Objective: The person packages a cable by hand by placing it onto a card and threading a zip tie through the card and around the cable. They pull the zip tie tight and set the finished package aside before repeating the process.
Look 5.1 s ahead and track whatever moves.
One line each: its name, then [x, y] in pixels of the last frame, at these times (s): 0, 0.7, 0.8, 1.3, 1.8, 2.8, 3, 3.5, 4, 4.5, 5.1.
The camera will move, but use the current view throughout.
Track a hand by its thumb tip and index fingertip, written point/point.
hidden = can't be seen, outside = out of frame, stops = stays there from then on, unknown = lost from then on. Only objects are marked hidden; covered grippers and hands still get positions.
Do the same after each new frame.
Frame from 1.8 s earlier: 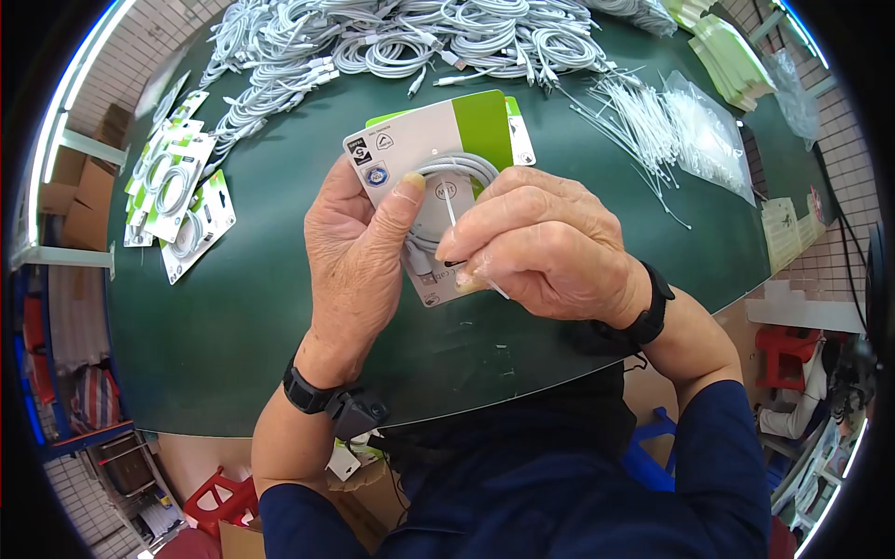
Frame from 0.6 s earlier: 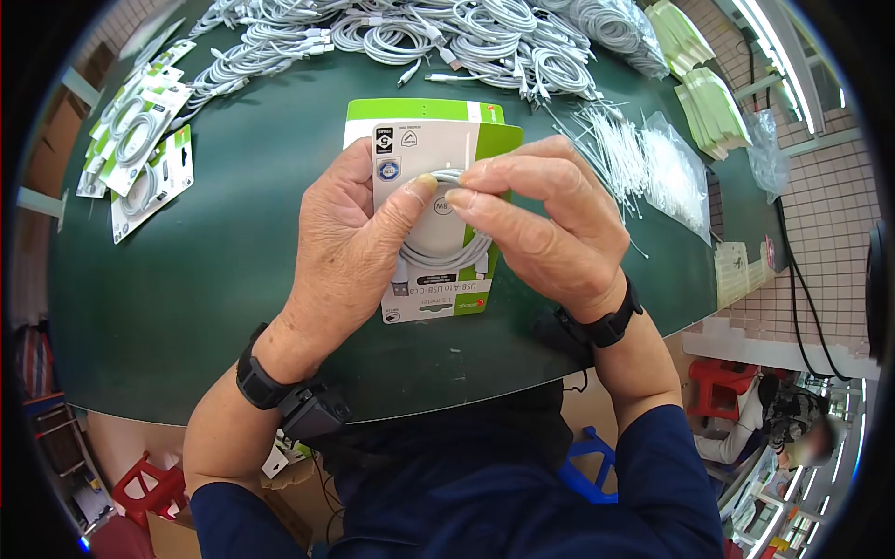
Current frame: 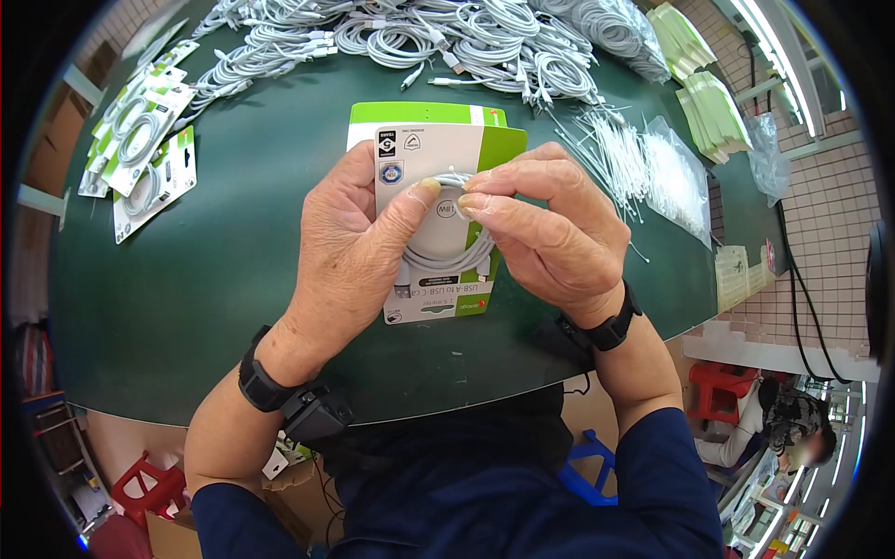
green and white packaging card: [442, 224] [443, 226] [446, 229] [457, 234] [502, 249] [492, 263] [491, 261] [413, 212] [433, 195] [497, 157] [415, 161]
coiled white USB cable: [446, 224] [448, 228] [453, 229] [467, 235] [498, 256] [488, 269] [486, 272] [415, 205] [428, 188] [490, 147] [419, 134]
white zip tie: [459, 184] [462, 191] [470, 201] [478, 203] [471, 228] [466, 232] [466, 231] [407, 154] [413, 139] hidden hidden
left hand: [431, 184]/[432, 152] [438, 191]/[437, 154] [440, 194]/[438, 157] [443, 202]/[443, 158] [456, 223]/[454, 164] [459, 228]/[448, 177] [466, 237]/[454, 184] [396, 151]/[381, 129] [407, 161]/[408, 132] [452, 194]/[405, 93] [387, 208]/[367, 162]
right hand: [479, 215]/[470, 200] [470, 191]/[471, 178] [469, 190]/[470, 177] [482, 185]/[475, 167] [490, 170]/[468, 179] [463, 178]/[486, 177] [457, 178]/[480, 173] [447, 194]/[444, 164] [444, 191]/[444, 158] [493, 148]/[488, 127] [500, 150]/[492, 102]

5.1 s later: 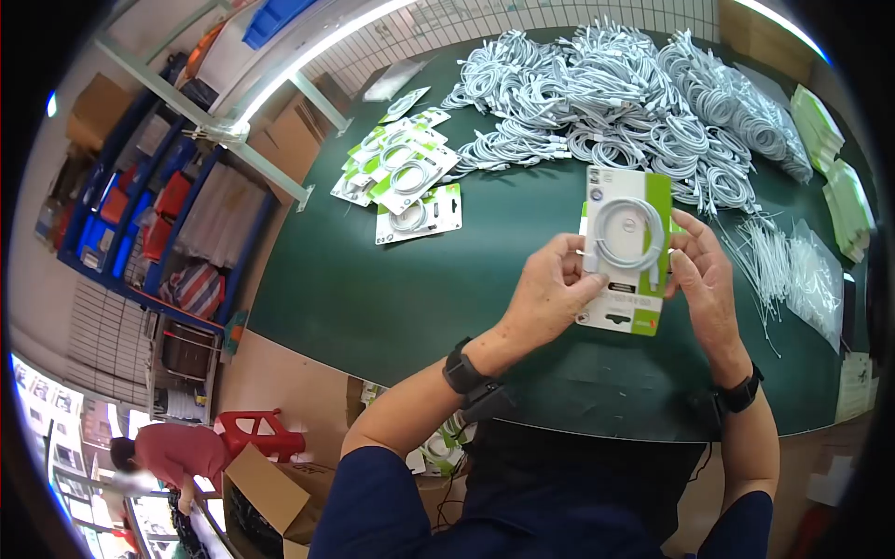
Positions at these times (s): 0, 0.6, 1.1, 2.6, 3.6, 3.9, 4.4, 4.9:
green and white packaging card: [625, 249] [369, 194] [367, 231] stops
coiled white USB cable: [628, 235] [365, 198] [359, 231] stops
left hand: [604, 276]/[595, 246] [429, 222]/[424, 214] [285, 513]/[280, 472] outside/[357, 520] outside/[333, 541] outside/[374, 526] outside/[431, 492] [589, 446]/[594, 432]
right hand: [670, 249]/[670, 216] [658, 268]/[655, 241] [746, 265]/[741, 237] [769, 498]/[764, 502] unknown

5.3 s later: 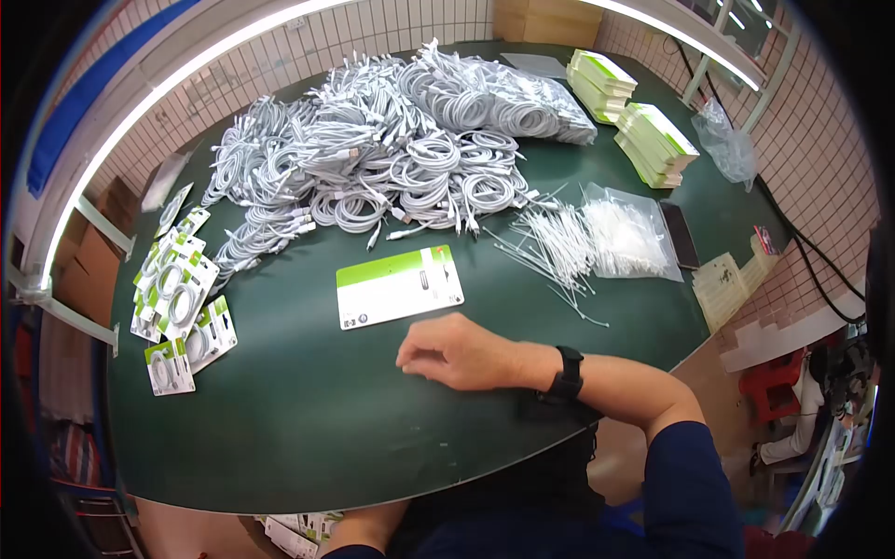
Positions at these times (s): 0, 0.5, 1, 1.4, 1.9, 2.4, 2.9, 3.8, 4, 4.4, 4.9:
coiled white USB cable: hidden hidden hidden hidden hidden hidden hidden [286, 110] [272, 121] [289, 158] [413, 249]
bunch of coiled white cables: [340, 143] [340, 143] [340, 143] [340, 143] [340, 143] [342, 130] [320, 189] [327, 223] stops
left hand: [445, 395]/[436, 379] [436, 416]/[425, 397] [427, 430]/[414, 407] outside/[402, 527] [274, 166]/[287, 150] [338, 136]/[340, 121] [324, 208]/[312, 167] [268, 94]/[281, 98] [238, 113]/[252, 117] [257, 147]/[278, 142] [385, 221]/[402, 219]
right hand: [410, 369]/[406, 363] [428, 376]/[424, 371] [424, 380]/[420, 377] [419, 379]/[417, 378] [424, 378]/[422, 377] [424, 379]/[421, 375] [425, 378]/[423, 374] [419, 366]/[415, 364] [413, 338]/[408, 337] [382, 280]/[374, 280] [447, 227]/[422, 243]

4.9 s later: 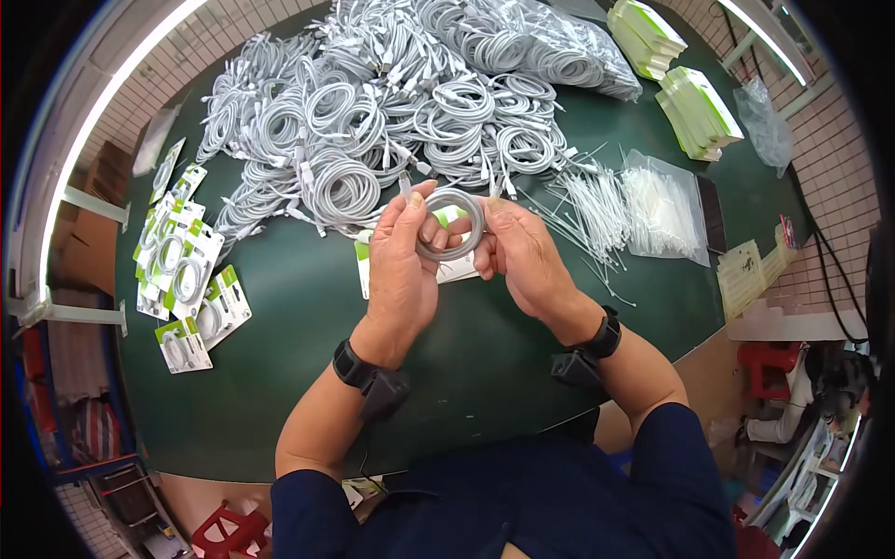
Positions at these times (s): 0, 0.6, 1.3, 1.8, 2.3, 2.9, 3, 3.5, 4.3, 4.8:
coiled white USB cable: [447, 224] [449, 314] [451, 361] [437, 336] [439, 334] [429, 272] [437, 271] [450, 265] [468, 289] [463, 291]
left hand: [415, 193]/[433, 186] [421, 269]/[444, 274] [454, 351]/[449, 347] [426, 307]/[432, 289] [424, 295]/[434, 272] [484, 324]/[464, 249] [496, 322]/[469, 242] [481, 306]/[496, 284] [472, 345]/[491, 332] [464, 335]/[480, 322]
right hand: [488, 203]/[456, 213] [467, 301]/[461, 319] [474, 359]/[490, 383] [452, 339]/[461, 364] [451, 338]/[471, 359] [462, 271]/[478, 311] [462, 269]/[473, 306] [487, 254]/[459, 222] [491, 338]/[490, 318] [493, 349]/[479, 312]

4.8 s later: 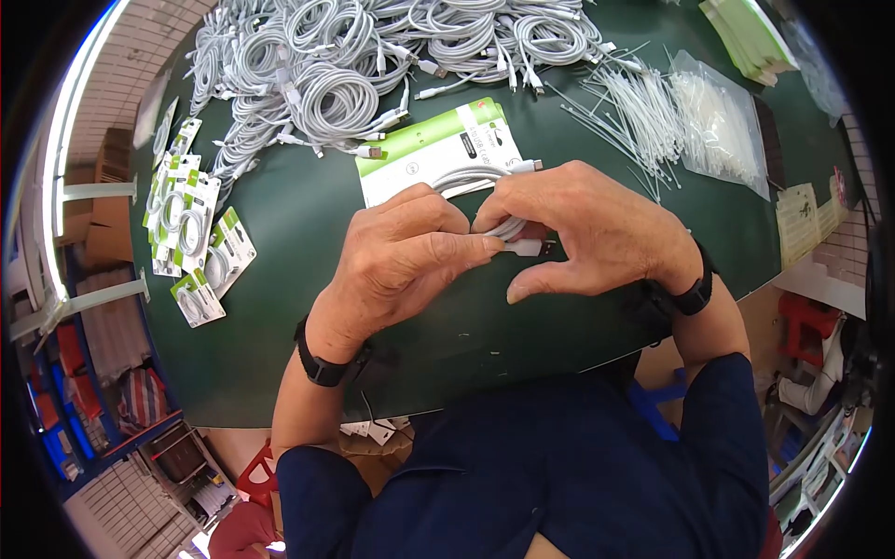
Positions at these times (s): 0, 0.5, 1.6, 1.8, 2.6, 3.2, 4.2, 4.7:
green and white packaging card: [436, 154] [436, 154] [436, 154] [454, 152] [441, 113] [492, 230] [454, 261] [466, 211]
coiled white USB cable: [475, 203] [480, 210] [522, 144] [547, 112] [554, 110] [485, 166] [466, 230] [469, 195]
left hand: [479, 259]/[496, 244] [466, 253]/[486, 236] [457, 216]/[441, 145] [458, 211]/[438, 123] [394, 136]/[423, 105] [466, 253]/[464, 250] [451, 289]/[467, 262] [476, 242]/[483, 220]
right hand: [516, 277]/[497, 229] [511, 261]/[495, 227] [543, 195]/[548, 177] [563, 161]/[572, 142] [569, 154]/[574, 137] [502, 220]/[507, 191] [501, 272]/[496, 264] [509, 242]/[495, 227]

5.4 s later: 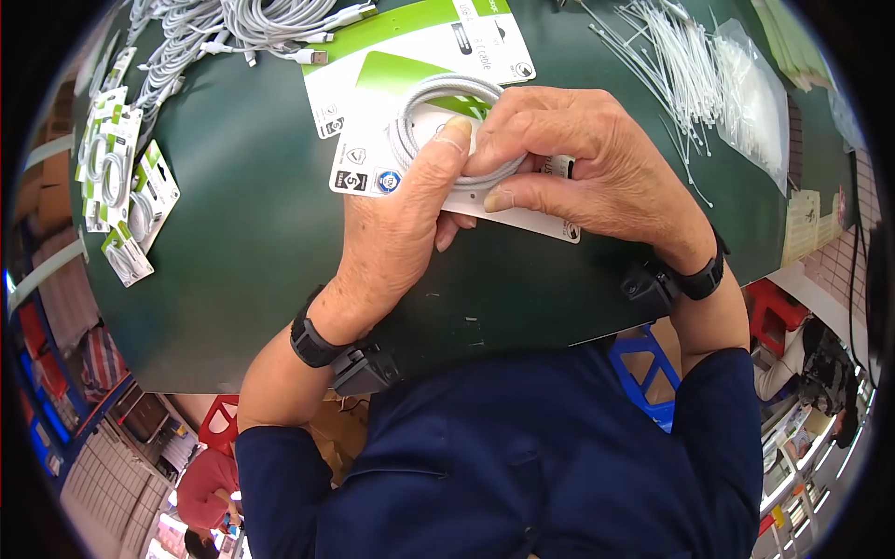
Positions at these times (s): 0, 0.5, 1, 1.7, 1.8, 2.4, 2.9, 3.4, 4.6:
green and white packaging card: [459, 151] [448, 161] [450, 168] [427, 129] [427, 122] [412, 118] [424, 118] [461, 179] [536, 224]
coiled white USB cable: [456, 131] [451, 141] [458, 150] [438, 132] [426, 125] [392, 115] [393, 115] [468, 222] [525, 268]
white zip tie: hidden hidden hidden hidden hidden [609, 44] [628, 33] [636, 42] [678, 66]
left hand: [453, 123]/[458, 121] [437, 138]/[441, 123] [442, 144]/[445, 129] [412, 138]/[413, 114] [407, 126]/[412, 105] [374, 113]/[369, 96] [377, 117]/[366, 90] [443, 221]/[440, 176] [496, 256]/[514, 196]
right hand: [498, 204]/[473, 166] [485, 205]/[463, 175] [485, 214]/[477, 188] [470, 207]/[453, 164] [478, 200]/[464, 140] [626, 68]/[626, 48] [644, 52]/[646, 44] [646, 52]/[637, 42] [679, 21]/[669, 18]

